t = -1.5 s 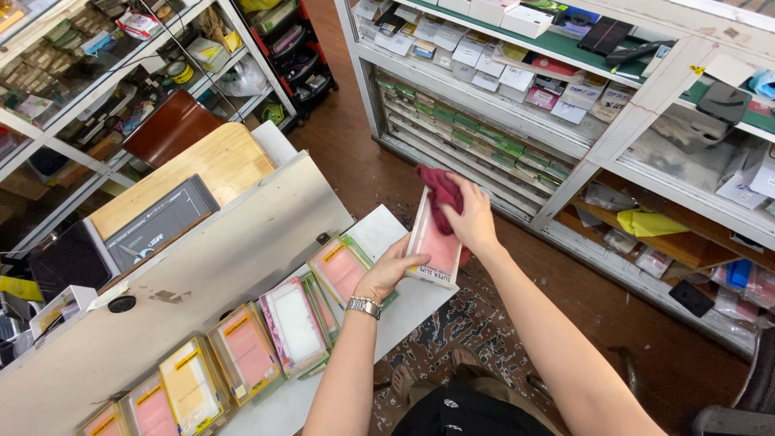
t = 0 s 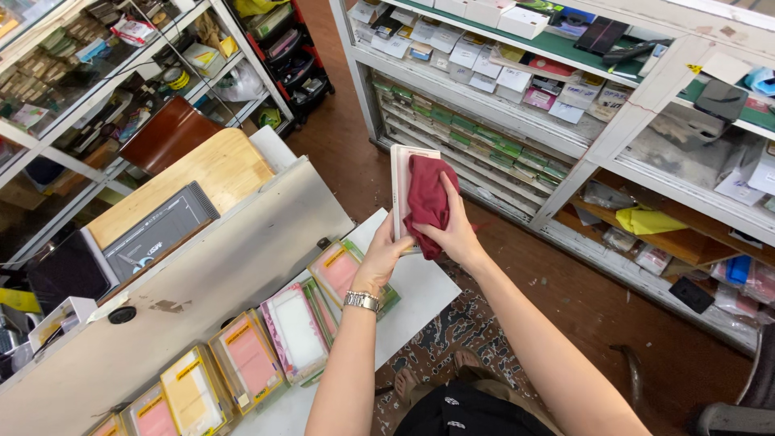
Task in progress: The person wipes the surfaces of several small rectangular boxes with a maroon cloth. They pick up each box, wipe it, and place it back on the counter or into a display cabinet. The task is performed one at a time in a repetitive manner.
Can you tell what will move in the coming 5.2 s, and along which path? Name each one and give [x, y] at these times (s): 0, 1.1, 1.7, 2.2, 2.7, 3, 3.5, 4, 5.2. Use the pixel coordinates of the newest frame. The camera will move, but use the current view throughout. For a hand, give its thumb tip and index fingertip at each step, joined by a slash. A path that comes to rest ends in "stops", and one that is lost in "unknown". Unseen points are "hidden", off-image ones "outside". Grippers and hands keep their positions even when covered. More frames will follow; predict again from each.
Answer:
maroon cloth: [427, 200] [433, 232] [429, 187] [439, 218] [419, 228] [411, 215] [414, 230] [415, 238] [378, 237]
white box with pink phone case: [408, 200] [425, 214] [427, 233] [418, 242] [388, 210] [393, 227] [375, 230] [357, 233] [391, 265]
left hand: [414, 240]/[409, 198] [420, 247]/[420, 216] [424, 253]/[427, 225] [417, 234]/[413, 218] [367, 212]/[379, 203] [375, 214]/[387, 206] [355, 216]/[361, 209] [317, 231]/[346, 207] [359, 236]/[390, 229]
right hand: [419, 224]/[445, 172] [433, 239]/[422, 209] [437, 206]/[431, 173] [429, 220]/[441, 184] [398, 260]/[391, 218] [410, 237]/[413, 199] [403, 230]/[403, 216] [411, 226]/[410, 210] [373, 235]/[375, 212]

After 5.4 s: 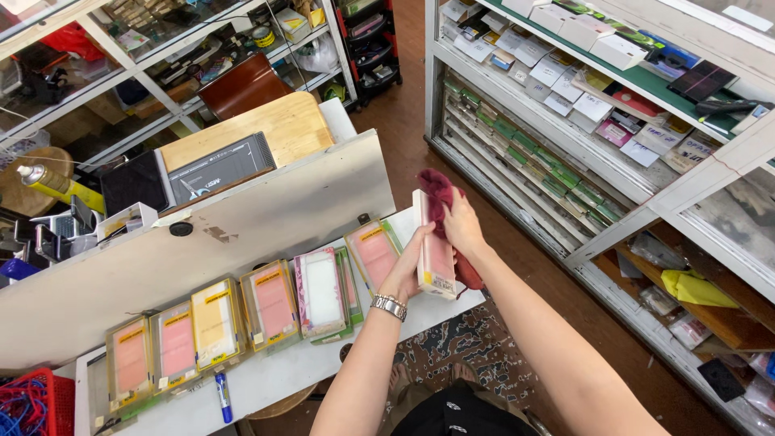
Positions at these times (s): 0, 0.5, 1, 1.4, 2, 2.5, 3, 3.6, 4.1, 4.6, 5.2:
maroon cloth: [441, 206] [431, 201] [427, 236] [408, 236] [425, 241] [417, 264] [400, 252] [414, 231] [454, 208] [442, 223] [396, 236]
white box with pink phone case: [435, 247] [434, 261] [372, 242] [305, 278] [305, 287] stops
yellow box with pink phone case: [375, 254] [375, 254] [375, 254] [375, 254] [375, 254] [371, 253] [379, 243] [408, 245] [420, 250] [411, 249] [370, 223]
left hand: [433, 219]/[455, 240] [438, 253]/[442, 251] [378, 244]/[384, 234] [320, 280]/[302, 268] [363, 269]/[355, 260] [373, 259]/[363, 267] [377, 242]/[381, 239] [401, 252]/[399, 229] [411, 263]/[408, 236] [408, 248]/[405, 228] [351, 221]/[367, 215]
right hand: [442, 202]/[447, 187] [431, 192]/[435, 187] [417, 215]/[424, 209] [393, 215]/[400, 212] [412, 228]/[427, 217] [401, 256]/[405, 249] [389, 255]/[400, 236] [395, 239]/[389, 204] [445, 184]/[450, 175] [431, 190]/[435, 197] [393, 262]/[381, 237]

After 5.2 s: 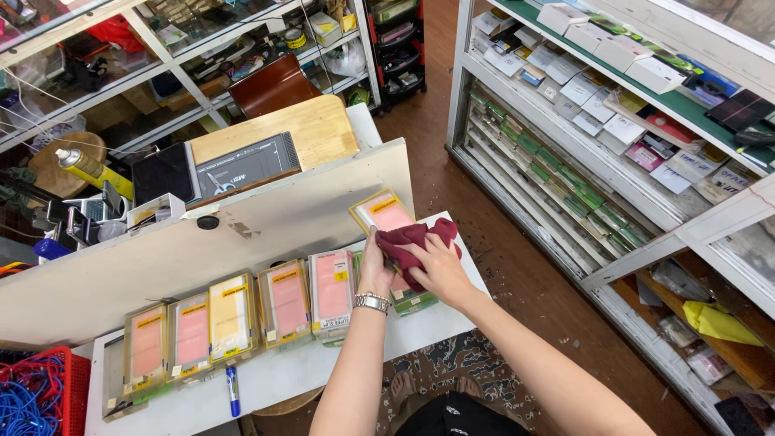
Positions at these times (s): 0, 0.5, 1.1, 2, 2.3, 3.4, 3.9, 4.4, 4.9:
maroon cloth: [415, 245] [425, 250] [435, 284] [435, 284] [435, 284] [435, 284] [435, 284] [435, 284] [444, 273]
yellow box with pink phone case: [390, 230] [389, 242] [381, 260] [369, 275] [374, 276] [374, 267] [377, 255] [385, 255] [384, 256]
left hand: [370, 226]/[387, 221] [375, 233]/[377, 227] [365, 249]/[368, 243] [350, 266]/[355, 264] [354, 266]/[360, 264] [354, 258]/[362, 256] [357, 247]/[361, 244] [364, 244]/[369, 244] [363, 246]/[366, 246]
right hand: [411, 271]/[402, 245] [433, 268]/[421, 244] [714, 290]/[719, 37] outside outside [626, 140]/outside [508, 174]/outside [413, 216]/[416, 196] [432, 299]/[428, 256]

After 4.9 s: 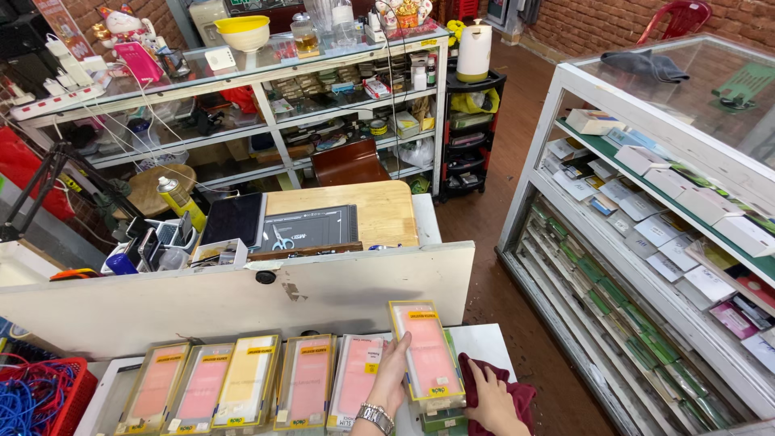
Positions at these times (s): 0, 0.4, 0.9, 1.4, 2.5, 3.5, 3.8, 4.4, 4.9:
maroon cloth: [499, 397] [471, 358] [548, 365] [574, 351] [574, 344] [496, 412] [483, 396] [440, 341] [465, 354]
yellow box with pink phone case: [426, 352] [445, 345] [489, 364] [506, 378] [491, 371] [442, 358] [443, 341] [421, 322] [426, 332]
left hand: [407, 335]/[407, 334] [429, 325]/[438, 322] [472, 344]/[477, 339] [499, 365]/[499, 344] [487, 365]/[480, 336] [435, 352]/[433, 329] [428, 332]/[428, 317] stops
right hand: [467, 417]/[471, 363] [470, 348]/[468, 327] [521, 327]/[523, 306] [549, 320]/[554, 302] [550, 333]/[552, 312] [477, 361]/[484, 340] [479, 423]/[480, 386] [449, 366]/[458, 344] [467, 361]/[485, 349]

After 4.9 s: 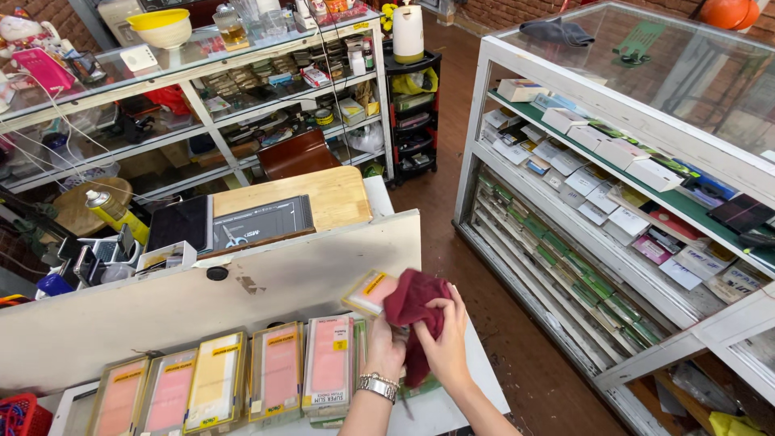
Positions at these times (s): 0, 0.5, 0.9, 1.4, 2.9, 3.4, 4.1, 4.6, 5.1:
maroon cloth: [417, 312] [449, 344] [454, 343] [454, 343] [453, 312] [424, 288] [466, 283] [477, 301] [462, 288]
yellow box with pink phone case: [385, 303] [346, 333] [335, 360] [320, 363] stops
green box with pink phone case: [393, 324] [393, 324] [393, 324] [379, 327] [395, 325] [420, 316] [438, 345] [442, 345] [445, 323]
left hand: [388, 300]/[385, 293] [338, 336]/[324, 320] [325, 356]/[304, 332] [344, 322]/[340, 310] [373, 308]/[390, 312] [411, 292]/[424, 291] [438, 344]/[435, 320] [442, 353]/[438, 323] [441, 315]/[436, 297]
right hand: [419, 317]/[433, 304] [425, 328]/[436, 313] [356, 349]/[358, 337] [383, 374]/[406, 321] [463, 322]/[465, 303] [426, 304]/[432, 275] [460, 266]/[468, 265] [475, 282]/[473, 283] [463, 294]/[473, 286]

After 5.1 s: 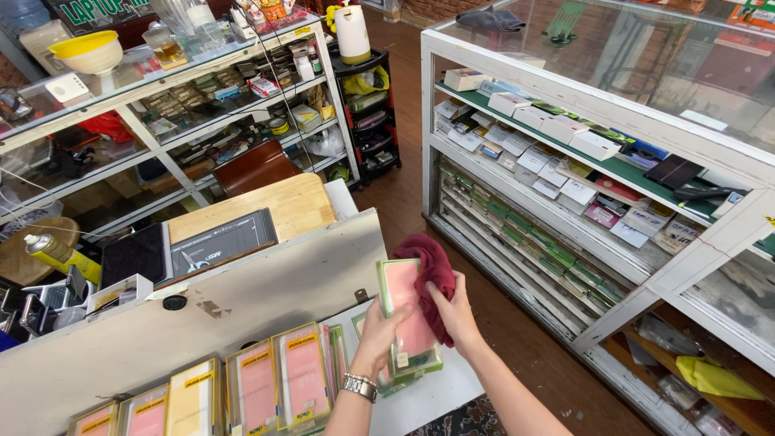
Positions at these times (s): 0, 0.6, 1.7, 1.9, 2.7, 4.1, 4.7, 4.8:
maroon cloth: [430, 279] [390, 304] [396, 280] [429, 270] [427, 336] [398, 309] [410, 293] [404, 295]
green box with pink phone case: [409, 316] [353, 295] [409, 330] [413, 326] [305, 364] [297, 374] stops
green box with peach phone case: [373, 342] [373, 342] [373, 342] [373, 342] [373, 342] [375, 293] [372, 282] [370, 279]
left hand: [411, 308]/[406, 291] [365, 294]/[354, 284] [378, 290]/[394, 287] [382, 300]/[396, 301] [297, 350]/[271, 338] [377, 304]/[381, 298] [374, 293]/[371, 279] [378, 292]/[372, 278]
right hand: [431, 285]/[440, 275] [400, 324]/[410, 296] [401, 315]/[391, 269] [426, 281]/[429, 255] [323, 357]/[326, 336] [386, 336]/[391, 306] [408, 311]/[416, 293] [398, 322]/[406, 305]

